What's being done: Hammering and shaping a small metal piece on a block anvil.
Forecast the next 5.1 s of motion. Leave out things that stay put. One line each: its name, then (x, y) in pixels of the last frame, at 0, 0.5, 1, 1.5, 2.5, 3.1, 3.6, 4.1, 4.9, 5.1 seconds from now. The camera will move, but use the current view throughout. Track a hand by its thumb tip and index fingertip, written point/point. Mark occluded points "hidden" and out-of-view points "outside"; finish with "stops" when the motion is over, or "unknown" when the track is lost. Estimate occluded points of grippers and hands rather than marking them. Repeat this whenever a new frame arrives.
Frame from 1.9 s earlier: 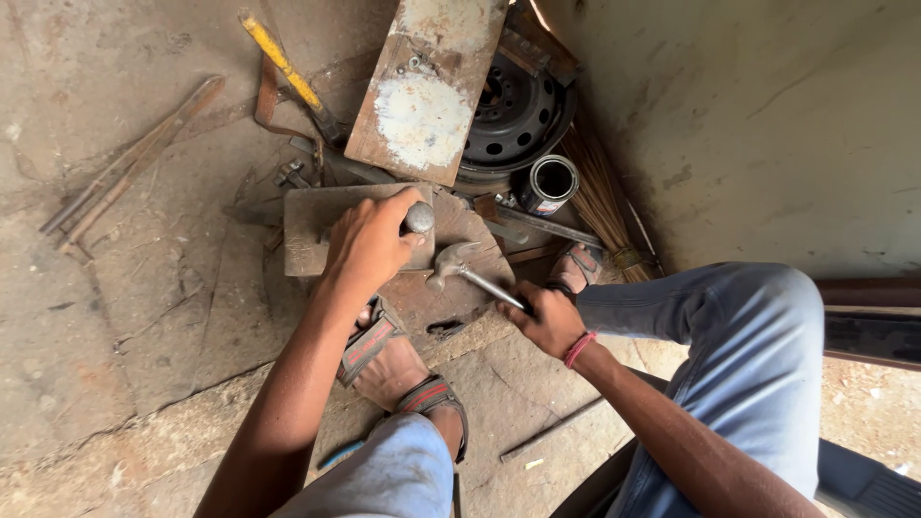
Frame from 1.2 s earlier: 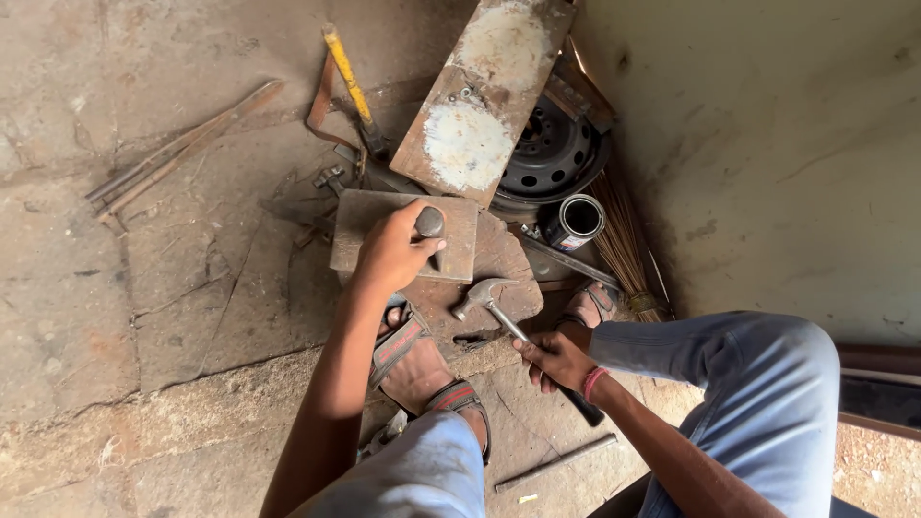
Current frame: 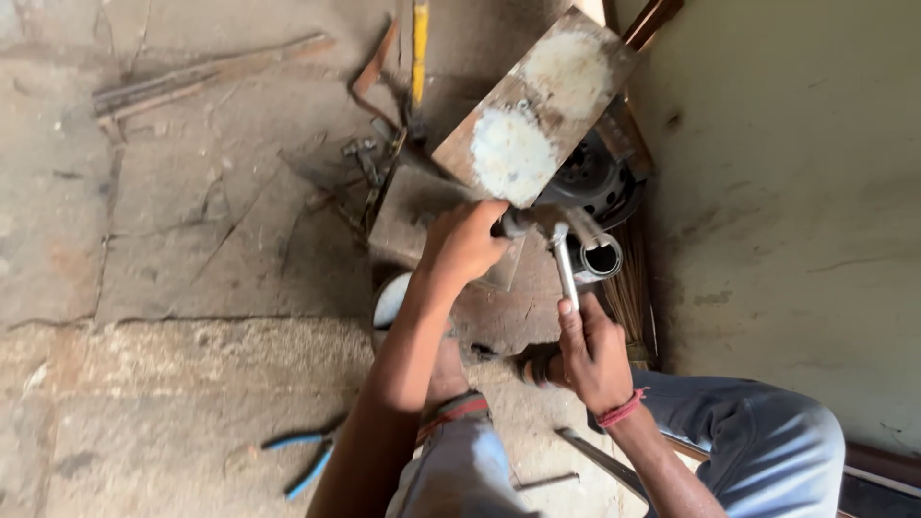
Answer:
claw hammer with black grip: (570, 291) (587, 295) (587, 296) (587, 289) (578, 294) (576, 298) (589, 236) (584, 276) (575, 282) (574, 283)
wide-blade steel chisel: (508, 226) (485, 227) (465, 239) (478, 237) (485, 231) (498, 200) (499, 222) (470, 228) (481, 239) (484, 240)
left hand: (511, 240)/(507, 216) (497, 247)/(497, 223) (473, 262)/(464, 241) (484, 257)/(480, 239) (489, 251)/(486, 229) (505, 218)/(503, 189) (502, 241)/(504, 213) (478, 244)/(472, 221) (486, 258)/(483, 236) (488, 257)/(485, 236)
right hand: (564, 303)/(567, 326) (586, 309)/(584, 331) (587, 310)/(583, 333) (586, 304)/(582, 325) (578, 309)/(574, 329) (575, 311)/(576, 331) (589, 247)/(582, 273) (588, 287)/(583, 301) (577, 292)/(577, 301) (576, 293)/(576, 301)

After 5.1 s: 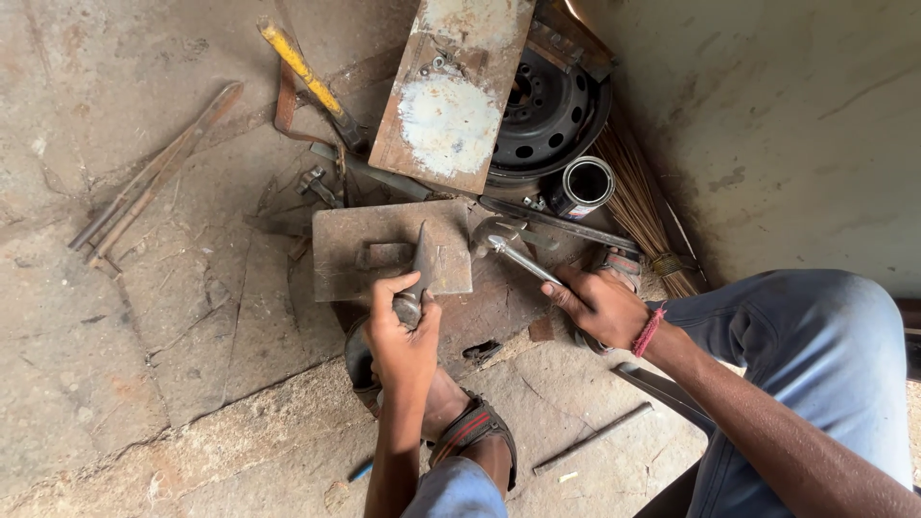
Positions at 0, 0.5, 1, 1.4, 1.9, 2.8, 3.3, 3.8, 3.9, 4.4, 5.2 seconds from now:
claw hammer with black grip: (544, 275) (546, 263) (540, 269) (541, 268) (540, 269) (496, 283) hidden hidden hidden (549, 287) (557, 287)
wide-blade steel chisel: (416, 281) (418, 280) (418, 275) (417, 276) (418, 277) (413, 302) hidden hidden hidden (433, 305) (432, 264)
left hand: (429, 295)/(415, 278) (432, 298)/(417, 277) (431, 292)/(416, 273) (429, 293)/(416, 274) (431, 291)/(417, 273) (432, 314)/(410, 293) (319, 482)/(276, 491) outside (290, 508)/(250, 507) (442, 311)/(425, 288) (443, 274)/(425, 258)
right hand: (546, 290)/(555, 290) (547, 280)/(557, 287) (542, 284)/(554, 287) (541, 283)/(554, 288) (542, 283)/(554, 288) (503, 301)/(517, 295) unknown

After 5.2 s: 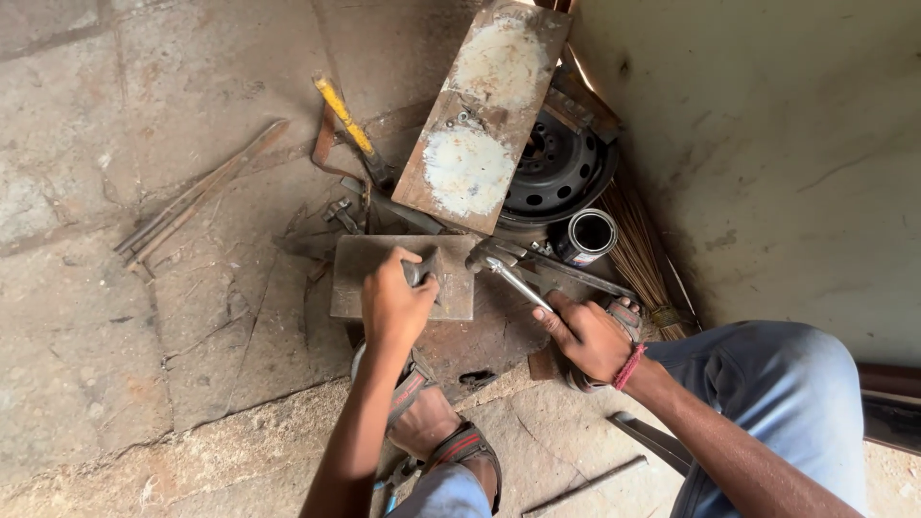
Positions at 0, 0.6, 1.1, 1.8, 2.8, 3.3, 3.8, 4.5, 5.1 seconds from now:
claw hammer with black grip: (534, 298) (528, 305) (573, 284) (568, 323) (579, 320) (569, 335) (577, 337) (568, 332) (566, 328)
wide-blade steel chisel: (422, 269) (433, 260) (432, 266) (445, 270) (408, 277) (397, 293) (526, 331) (501, 345) (501, 345)
small bent metal strip: (394, 279) (394, 279) (394, 279) (394, 279) (394, 279) (394, 279) (394, 279) (419, 284) (378, 415)
left hand: (431, 278)/(416, 263) (445, 276)/(430, 255) (456, 274)/(443, 264) (467, 274)/(451, 263) (439, 275)/(440, 260) (393, 267)/(405, 267) (534, 342)/(521, 339) (427, 298)/(413, 266) (385, 405)/(416, 404)
right hand: (537, 315)/(545, 315) (531, 319)/(542, 321) (559, 319)/(571, 331) (548, 342)/(552, 356) (574, 335)/(582, 358) (562, 348)/(573, 364) (565, 350)/(573, 362) (558, 345)/(565, 359) (520, 383)/(513, 345)

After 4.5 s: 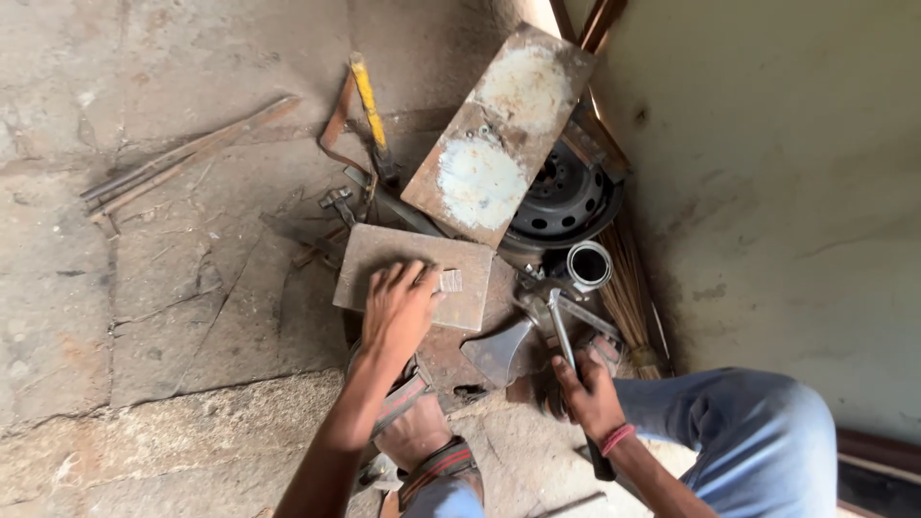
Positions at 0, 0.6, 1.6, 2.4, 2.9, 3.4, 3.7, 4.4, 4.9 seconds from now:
claw hammer with black grip: (566, 348) (619, 331) (784, 422) (687, 334) (705, 352) (639, 344) (568, 366) (513, 342) (509, 350)
small bent metal strip: (429, 279) (439, 384) (551, 452) (574, 348) (575, 335) (470, 299) (451, 284) (458, 285) (462, 284)
left hand: (439, 294)/(432, 260) (488, 369)/(502, 376) (657, 504)/(630, 494) (579, 385)/(575, 386) (612, 373)/(592, 367) (491, 331)/(508, 284) (457, 303)/(466, 281) (458, 294)/(464, 281) (451, 299)/(464, 283)
right hand: (556, 359)/(559, 375) (569, 377)/(560, 342) (675, 472)/(649, 431) (607, 371)/(618, 367) (611, 383)/(619, 348) (600, 360)/(601, 352) (562, 383)/(556, 378) (506, 341)/(494, 366) (505, 347)/(495, 376)

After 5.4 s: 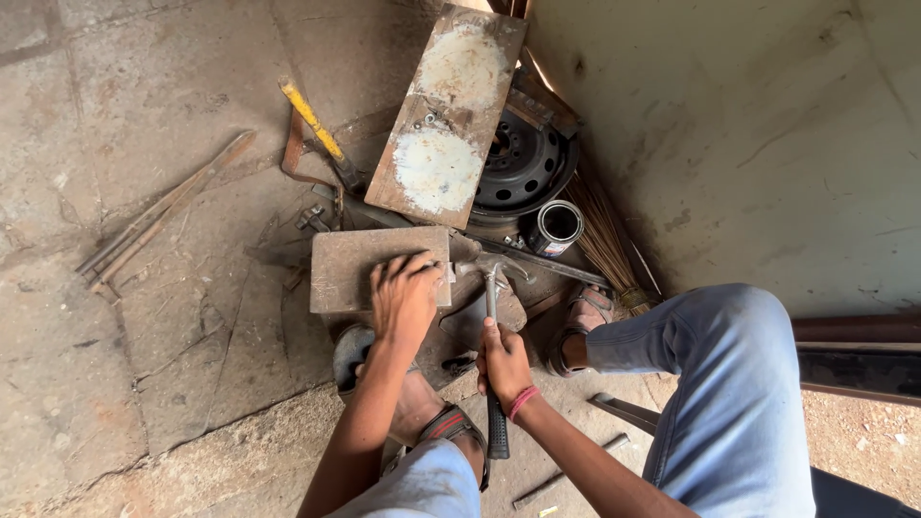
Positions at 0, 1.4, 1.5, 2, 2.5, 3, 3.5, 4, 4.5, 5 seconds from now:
claw hammer with black grip: (492, 324) hidden hidden hidden hidden (652, 388) (434, 304) (498, 430) stops
small bent metal strip: (439, 272) (784, 376) (751, 406) (797, 306) (741, 261) (482, 190) (386, 166) (442, 147) (528, 190) (575, 222)
left hand: (429, 288)/(438, 273) (914, 477)/(883, 419) outside outside (791, 287)/(782, 339) (515, 198)/(515, 194) (394, 169)/(398, 173) (467, 174)/(443, 151) (505, 203)/(530, 155) (574, 297)/(631, 246)
right hand: (489, 319)/(483, 349) (759, 487)/(647, 323) (824, 484)/(670, 343) (733, 312)/(746, 218) (677, 297)/(727, 214) (535, 318)/(534, 266) (440, 299)/(448, 270) (585, 439)/(568, 410) unknown

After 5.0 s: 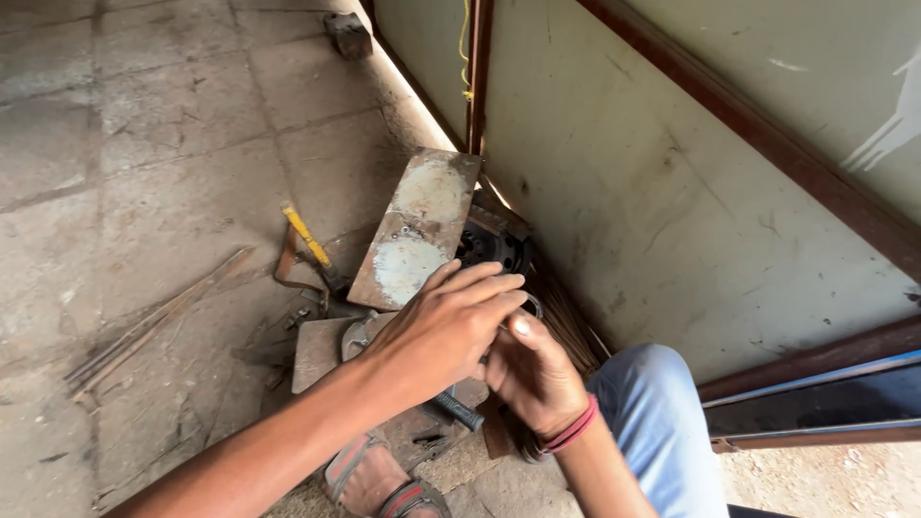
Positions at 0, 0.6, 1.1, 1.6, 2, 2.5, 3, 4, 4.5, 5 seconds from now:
small bent metal strip: (481, 280) (521, 305) (459, 383) (503, 424) (479, 439) (479, 435) (509, 443) (529, 443) (523, 429) (515, 430)
left hand: (484, 331)/(516, 294) (512, 313)/(518, 298) (517, 348)/(507, 355) (520, 449)/(536, 357) (521, 431)/(510, 446) (536, 406)/(521, 476) (550, 427)/(521, 481) (542, 450)/(505, 485) (531, 440)/(498, 479) (522, 439)/(488, 471)
right hand: (518, 322)/(475, 303) (542, 299)/(477, 312) (547, 340)/(489, 358) (581, 399)/(510, 391) (567, 412)/(494, 408) (580, 403)/(504, 405) (591, 411)/(528, 431) (559, 443)/(509, 440) (543, 432)/(500, 434) (526, 429)/(490, 428)

